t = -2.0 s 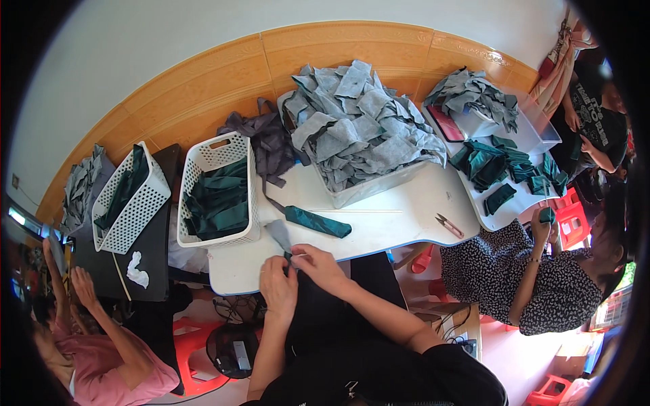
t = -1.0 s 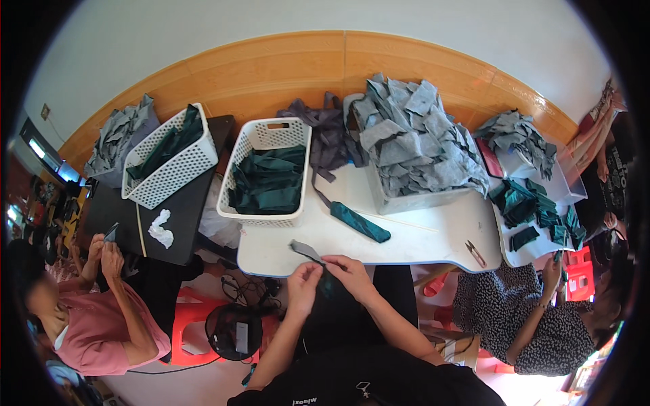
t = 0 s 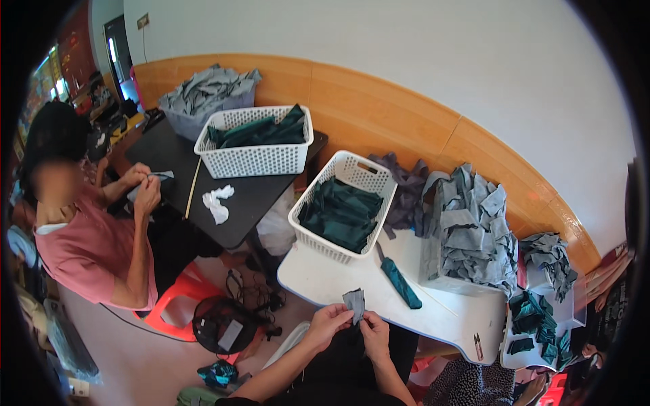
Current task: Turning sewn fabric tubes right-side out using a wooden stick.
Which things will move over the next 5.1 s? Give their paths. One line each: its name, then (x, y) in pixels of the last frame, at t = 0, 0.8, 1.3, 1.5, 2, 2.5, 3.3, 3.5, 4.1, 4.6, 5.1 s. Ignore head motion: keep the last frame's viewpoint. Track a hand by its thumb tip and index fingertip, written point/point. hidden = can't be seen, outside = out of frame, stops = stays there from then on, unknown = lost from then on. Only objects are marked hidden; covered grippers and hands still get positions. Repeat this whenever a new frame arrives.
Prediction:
green fabric tube with gray lining: (355, 309) (339, 310) (355, 320) (360, 323) (341, 329) (360, 333) (352, 324) (356, 320) (355, 313) (368, 302) (371, 293)
wooden stick: (434, 299) (434, 299) (434, 299) (434, 299) (434, 299) (434, 299) (434, 299) (434, 299) (429, 296) (397, 334) (395, 337)
left hand: (350, 313)/(351, 311) (335, 310)/(337, 306) (358, 326)/(359, 325) (364, 326)/(366, 325) (348, 312)/(344, 313) (349, 329)/(355, 312) (322, 299)/(324, 297) (322, 291)/(338, 284) (354, 300)/(359, 300) (364, 285)/(371, 283) (374, 297)/(377, 293)
right hand: (359, 322)/(358, 317) (349, 319)/(348, 312) (356, 324)/(357, 309) (360, 326)/(360, 315) (339, 335)/(336, 333) (383, 331)/(359, 333) (377, 344)/(369, 346) (372, 345)/(364, 347) (440, 310)/(445, 308) (405, 361)/(405, 350) (400, 357)/(399, 348)

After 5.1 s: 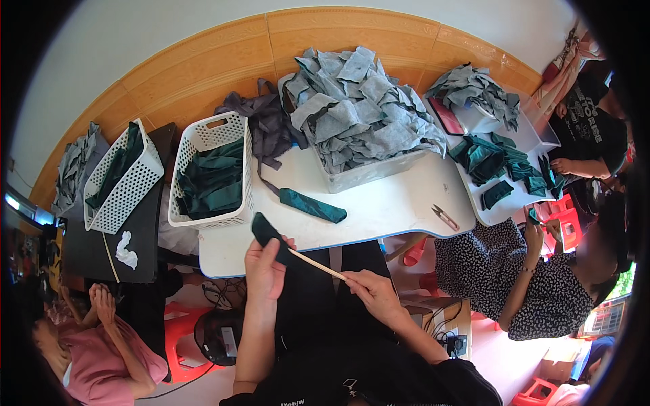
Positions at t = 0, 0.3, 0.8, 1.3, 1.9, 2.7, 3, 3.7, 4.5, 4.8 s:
green fabric tube with gray lining: (270, 240) (289, 245) (282, 251) (280, 250) (281, 252) (276, 249) (267, 248) (266, 236) (267, 243) (264, 242)
wooden stick: (323, 268) (318, 268) (310, 265) (306, 264) (302, 269) (298, 268) (293, 265) (293, 255) (291, 259) (290, 259)
left hand: (276, 241)/(277, 236) (307, 254)/(305, 246) (267, 239)/(275, 230) (263, 233)/(272, 225) (272, 238)/(278, 233) (265, 232)/(274, 227) (249, 223)/(257, 216) (247, 220)/(255, 211) (251, 223)/(257, 217) (243, 219)/(255, 218)
right hand: (350, 282)/(344, 273) (333, 278)/(327, 270) (330, 283)/(320, 280) (324, 281)/(313, 279) (319, 286)/(306, 285) (312, 287)/(298, 286) (311, 283)/(298, 282) (309, 275)/(297, 274) stops

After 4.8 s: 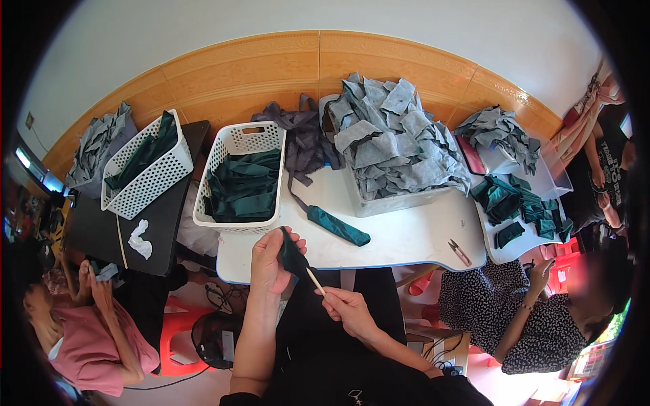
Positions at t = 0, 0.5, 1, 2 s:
left hand: (275, 230)/(287, 231) (290, 233)/(301, 231) (288, 234)/(299, 234) (286, 241)/(288, 230)

